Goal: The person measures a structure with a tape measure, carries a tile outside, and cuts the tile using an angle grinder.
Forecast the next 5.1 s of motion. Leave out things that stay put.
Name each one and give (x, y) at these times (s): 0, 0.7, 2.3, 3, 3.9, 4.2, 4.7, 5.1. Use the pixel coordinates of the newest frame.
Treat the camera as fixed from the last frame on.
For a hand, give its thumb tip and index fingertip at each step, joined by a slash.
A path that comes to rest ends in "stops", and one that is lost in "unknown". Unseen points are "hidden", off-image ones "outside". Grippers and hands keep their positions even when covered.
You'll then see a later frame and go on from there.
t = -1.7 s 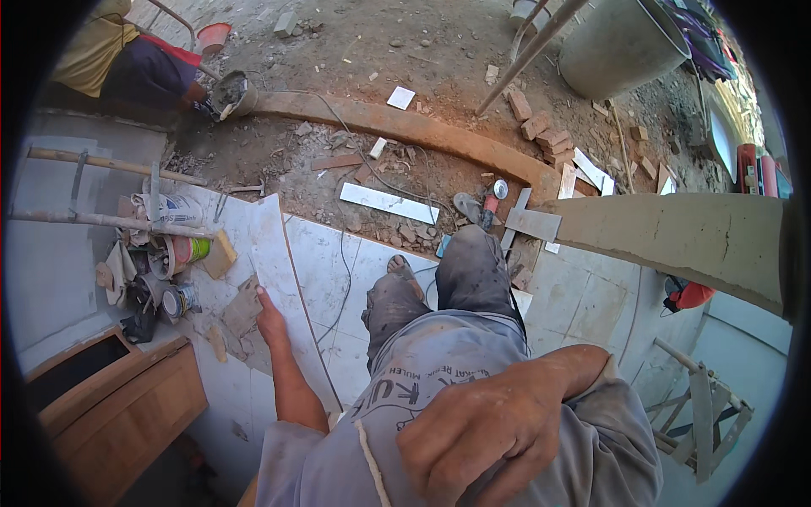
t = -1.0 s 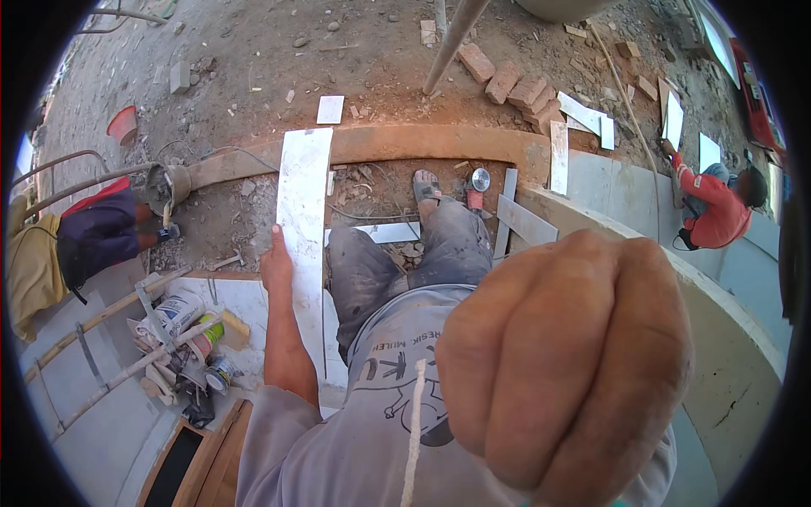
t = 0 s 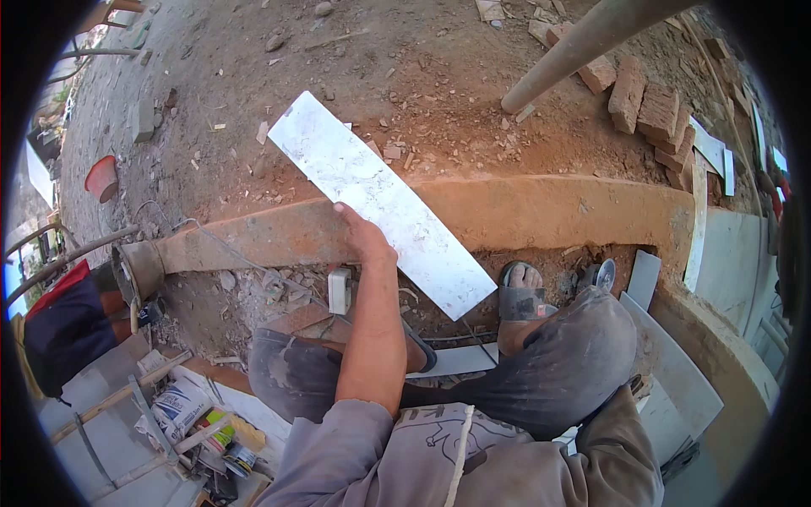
long white ceramic tile: (381, 203) (422, 207) (377, 215) (377, 215) (396, 210) (399, 205) stops
red angle grinder: (596, 279) (625, 254) (443, 102) (458, 120) (407, 121) (410, 133) (399, 134) (384, 132)
left hand: (337, 203)/(358, 199) (400, 222)/(425, 255) (412, 186)/(445, 172) (448, 182)/(465, 180) (387, 214)/(331, 220) (393, 213)/(335, 217) stops
right hand: (522, 259)/(538, 245) (609, 261)/(627, 234) (434, 80)/(409, 98) (478, 98)/(434, 105) (400, 147)/(401, 113) (406, 156)/(404, 122) (396, 158)/(390, 124) (381, 153)/(377, 123)

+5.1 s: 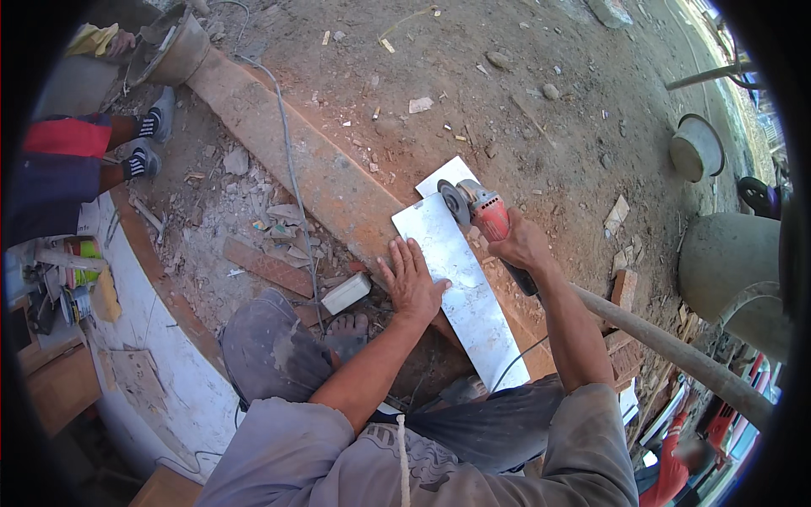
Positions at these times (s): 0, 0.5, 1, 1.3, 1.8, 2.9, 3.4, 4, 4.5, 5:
long white ceramic tile: (464, 288) (464, 288) (464, 288) (464, 288) (464, 288) (464, 288) (470, 301) (467, 301) (471, 306) (452, 313)
red angle grinder: (493, 222) (506, 239) (497, 224) (503, 238) (503, 235) (488, 221) (549, 265) (577, 288) (582, 299) (579, 295)
right hand: (496, 249)/(509, 223) (510, 265)/(521, 237) (499, 250)/(512, 224) (508, 264)/(520, 236) (506, 260)/(519, 232) (492, 245)/(503, 220) (542, 287)/(563, 260) (567, 312)/(586, 286) (571, 322)/(590, 299) (568, 319)/(587, 296)

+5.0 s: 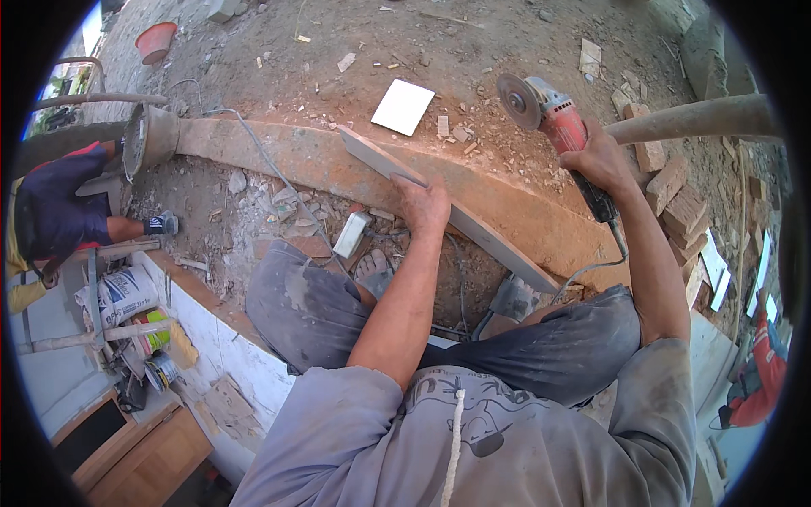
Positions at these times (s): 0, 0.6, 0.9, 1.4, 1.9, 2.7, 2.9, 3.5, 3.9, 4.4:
long white ceramic tile: (446, 209) (448, 219) (442, 215) (449, 211) (477, 212) (484, 265) (483, 248) (488, 250) (486, 246) (482, 244)
red angle grinder: (566, 132) (637, 257) (631, 278) (646, 287) (650, 302) (641, 282) (633, 280) (630, 220) (622, 198) (626, 230)
left hand: (434, 182)/(387, 174) (443, 190)/(423, 180) (438, 183)/(433, 170) (449, 190)/(443, 182) (446, 173)/(441, 165) (466, 249)/(465, 250) (469, 230)/(469, 231) (492, 243)/(469, 236) (507, 245)/(456, 238) (500, 235)/(448, 229)
right hand: (567, 160)/(581, 131) (619, 279)/(655, 259) (611, 292)/(648, 274) (628, 300)/(650, 289) (631, 314)/(652, 300) (625, 293)/(641, 275) (618, 292)/(638, 272) (614, 239)/(640, 214) (612, 221)/(624, 188) (620, 250)/(629, 215)

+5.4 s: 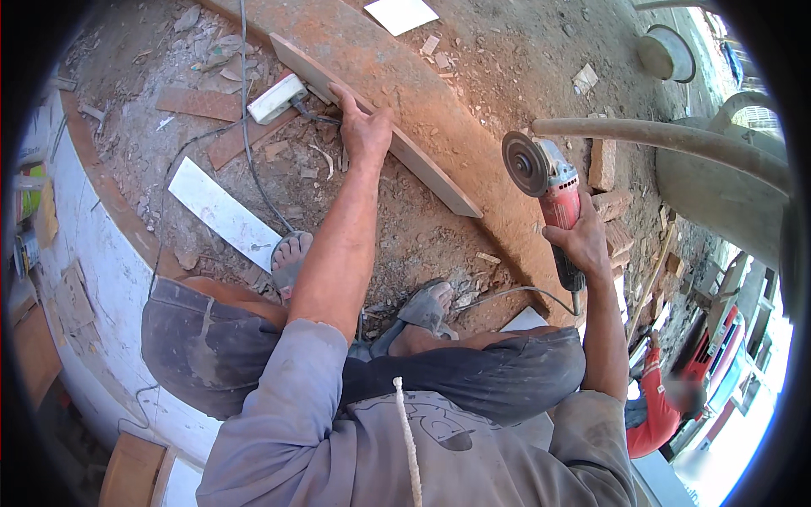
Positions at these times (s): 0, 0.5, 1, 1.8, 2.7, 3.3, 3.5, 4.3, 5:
red angle grinder: (560, 208) (554, 234) (547, 242) (547, 241) (547, 242) (551, 242) (549, 242) (549, 240) (547, 232)
left hand: (383, 107)/(328, 84) (418, 132)/(373, 117) (410, 130)/(376, 117) (403, 130)/(378, 116) unknown
right hand: (549, 230)/(570, 199) (549, 257)/(567, 223) (543, 265)/(561, 232) (541, 263)/(558, 231) (544, 264)/(561, 233) (548, 264)/(563, 236) (549, 263)/(563, 239) (548, 262)/(563, 236) (545, 256)/(561, 226)

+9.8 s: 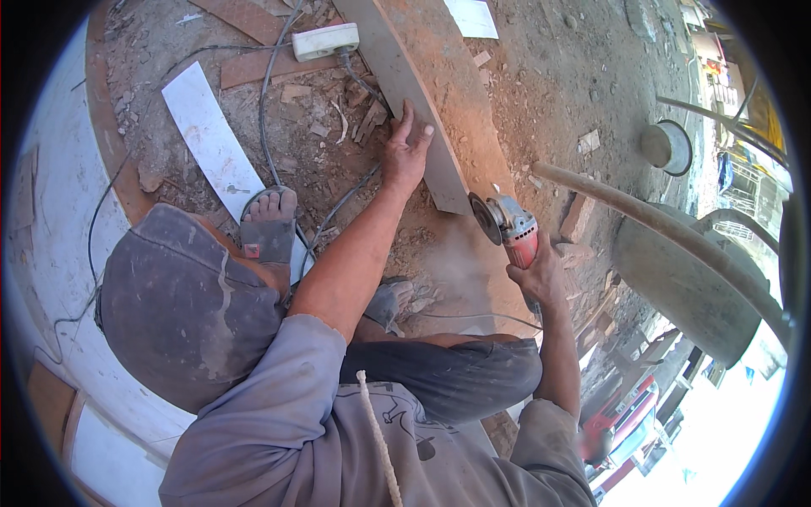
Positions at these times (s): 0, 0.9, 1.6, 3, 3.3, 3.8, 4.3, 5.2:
red angle grinder: (522, 248) (520, 249) (519, 246) (518, 238) (518, 238) (518, 235) (516, 241) (517, 230)
right hand: (514, 266)/(533, 242) (513, 266)/(532, 242) (511, 262)/(532, 239) (510, 256)/(532, 232) (510, 255)/(532, 231) (510, 253)/(531, 229) (509, 259)/(531, 236) (509, 248)/(530, 223)

